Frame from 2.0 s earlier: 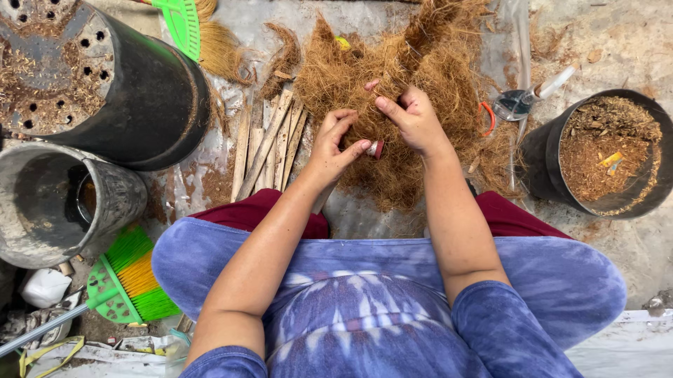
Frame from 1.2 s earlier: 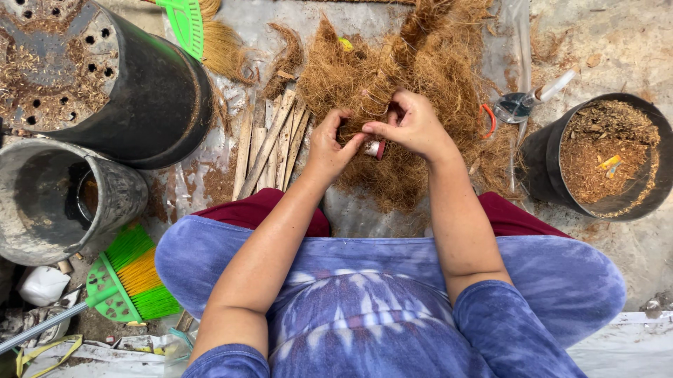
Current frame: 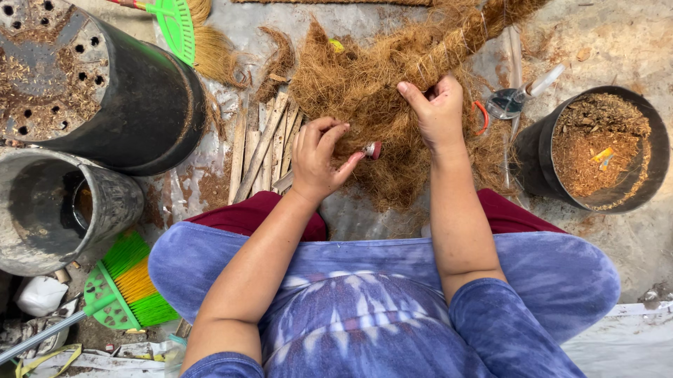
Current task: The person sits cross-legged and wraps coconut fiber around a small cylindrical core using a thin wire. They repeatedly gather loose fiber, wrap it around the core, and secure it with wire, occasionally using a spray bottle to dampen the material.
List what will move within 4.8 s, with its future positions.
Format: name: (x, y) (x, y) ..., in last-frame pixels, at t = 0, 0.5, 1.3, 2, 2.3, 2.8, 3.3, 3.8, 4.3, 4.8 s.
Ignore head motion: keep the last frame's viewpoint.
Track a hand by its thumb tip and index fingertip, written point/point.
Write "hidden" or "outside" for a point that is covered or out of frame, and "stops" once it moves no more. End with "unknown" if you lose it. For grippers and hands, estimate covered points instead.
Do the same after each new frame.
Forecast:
wooden pole wrapped in coconut fiber: (429, 69) (409, 80) (409, 80) (414, 80) (414, 79) (389, 91) (379, 91) (377, 91) (372, 93) (386, 92)
left hand: (358, 154)/(342, 130) (355, 145)/(349, 124) (342, 161)/(339, 161) (341, 140)/(335, 138) (300, 111)/(300, 102) (350, 145)/(363, 128) (360, 154)/(364, 131) (353, 150)/(359, 128) (350, 139)/(359, 137) (348, 143)/(353, 141)
right hand: (403, 85)/(422, 90) (383, 103)/(387, 92) (383, 102)/(393, 96) (394, 101)/(404, 81) (389, 104)/(397, 89) (374, 125)/(382, 117) (365, 120)/(395, 121) (363, 125)/(383, 112) (362, 136)/(387, 116) (376, 119)/(400, 102)

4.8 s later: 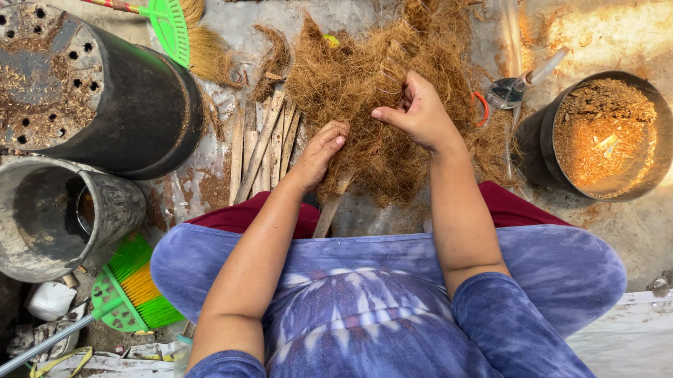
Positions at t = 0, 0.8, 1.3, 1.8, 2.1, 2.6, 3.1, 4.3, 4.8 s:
wooden pole wrapped in coconut fiber: (383, 86) (396, 89) (404, 74) (397, 74) (390, 79) (388, 83) (381, 84) (371, 86) (369, 85)
left hand: (346, 140)/(352, 137) (334, 126)/(333, 132) (342, 154)/(338, 127) (353, 143)/(338, 117) (354, 143)/(347, 123) (345, 140)/(360, 133) (365, 158)/(370, 145) (362, 141)/(352, 125) (348, 139)/(357, 138)
right hand: (373, 115)/(397, 97) (387, 117)/(402, 94) (391, 93)/(408, 68) (386, 93)/(398, 53) (378, 98)/(390, 59) (378, 110)/(388, 77) (371, 107)/(378, 73) (356, 122)/(385, 69) (358, 113)/(369, 71)

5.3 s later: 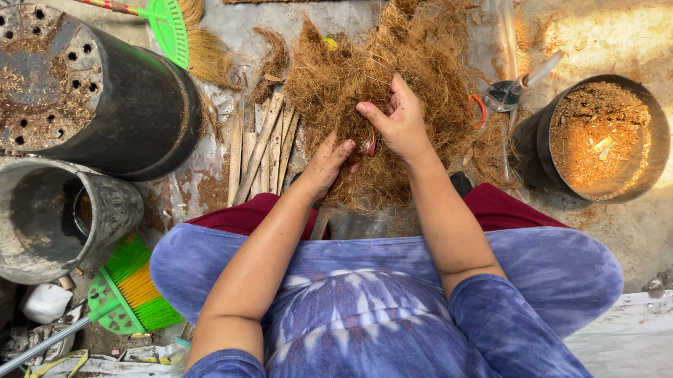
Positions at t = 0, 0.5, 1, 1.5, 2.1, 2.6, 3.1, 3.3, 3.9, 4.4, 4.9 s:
wooden pole wrapped in coconut fiber: (372, 84) (379, 85) (374, 87) (375, 88) (357, 83) (356, 80) (359, 80) (368, 82) (361, 79) (370, 81) (370, 80)
thin white wire: hidden hidden hidden hidden (367, 72) (371, 74) (362, 77) (372, 87) (363, 76) (374, 83) (371, 85)
left hand: (351, 142)/(360, 139) (354, 137)/(362, 147) (340, 131)/(361, 133) (357, 141)/(363, 141) (339, 131)/(345, 132) (340, 129)/(343, 134) (343, 132)/(349, 138) (354, 142)/(356, 141) (346, 129)/(355, 136) (344, 135)/(363, 144) (290, 96)/(287, 95)
right hand: (357, 105)/(366, 76) (362, 111)/(374, 82) (357, 126)/(366, 84) (357, 121)/(366, 83) (396, 86)/(383, 78) (391, 86)/(389, 95) (358, 113)/(373, 95) (371, 96)/(385, 93) (356, 108)/(374, 86) (364, 107)/(368, 93) (360, 109)/(368, 96)

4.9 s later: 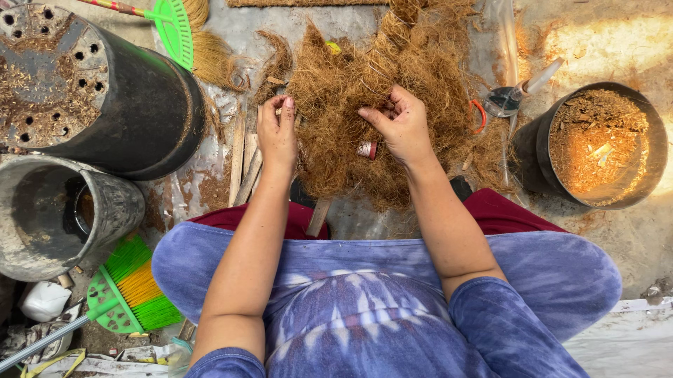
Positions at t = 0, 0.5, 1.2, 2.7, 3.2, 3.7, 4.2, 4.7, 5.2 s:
wooden pole wrapped in coconut fiber: (372, 84) (362, 87) (350, 87) (369, 89) (364, 90) (337, 90) (342, 90) (345, 90) (352, 91)
thin white wire: (373, 88) (366, 91) (356, 93) (369, 95) (365, 92) (346, 102) (346, 104) (339, 123) (355, 108)
left hand: (293, 98)/(290, 98) (361, 135)/(339, 88) (347, 129)/(338, 100) (342, 125)/(332, 118) (364, 142)/(365, 122) (342, 130)/(350, 121) (341, 126)/(350, 130) (344, 129)/(351, 133) (341, 139)/(362, 141)
right hand: (362, 112)/(370, 100) (350, 119)/(360, 113) (355, 122)/(370, 114) (361, 118)/(386, 118) (359, 118)/(364, 112) (353, 133)/(360, 118) (353, 131)/(364, 126) (343, 151)/(360, 151) (361, 133)/(370, 136)

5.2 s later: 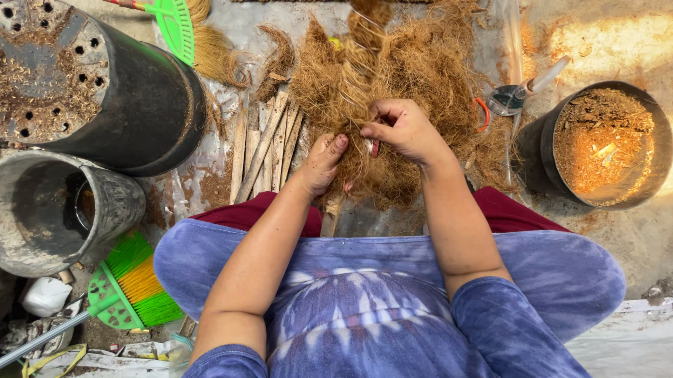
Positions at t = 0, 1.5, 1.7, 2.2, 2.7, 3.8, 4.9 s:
wooden pole wrapped in coconut fiber: (355, 88) (373, 94) (370, 94) (368, 95) (358, 92) (349, 92) (336, 94)
thin white wire: (357, 105) (372, 100) (370, 99) (369, 95) (360, 94) (353, 86) (340, 82)
left hand: (344, 136)/(365, 138) (351, 142)/(363, 119) (385, 172)/(367, 115) (360, 135)/(368, 120) (340, 124)/(360, 119) (340, 122)/(345, 106) (351, 129)/(344, 105)
right hand: (363, 130)/(372, 134) (371, 120)/(373, 112) (364, 121)/(372, 115) (367, 120)/(375, 120) (372, 114)/(373, 99) (354, 141)/(361, 82) (359, 120)/(355, 80)

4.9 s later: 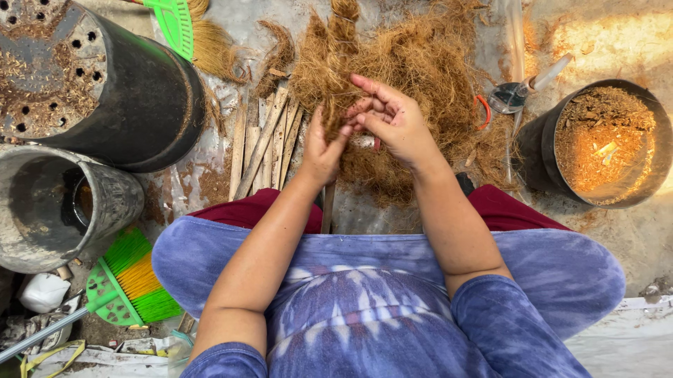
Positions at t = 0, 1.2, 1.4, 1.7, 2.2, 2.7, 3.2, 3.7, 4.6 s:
wooden pole wrapped in coconut fiber: (336, 90) (299, 89) (289, 88) (287, 89) (287, 85) (315, 84) (320, 86) (329, 80) (329, 78)
tuft of loose coconut fiber: hidden (341, 145) (334, 146) (332, 149) (351, 122) (352, 138) (345, 131) (351, 126) (352, 129)
left hand: (351, 126)/(345, 102) (297, 96)/(308, 85) (291, 95)/(301, 88) (286, 97)/(300, 91) (298, 100)/(293, 81) (325, 120)/(306, 87) (321, 123)/(336, 112) (340, 119)/(340, 98) (334, 121)/(347, 117)
right hand: (359, 117)/(356, 76) (347, 163)/(335, 115) (335, 162)/(323, 127) (326, 166)/(315, 137) (363, 115)/(366, 103) (369, 133)/(361, 111) (334, 152)/(343, 109) (348, 136)/(362, 100) (337, 139)/(358, 109)

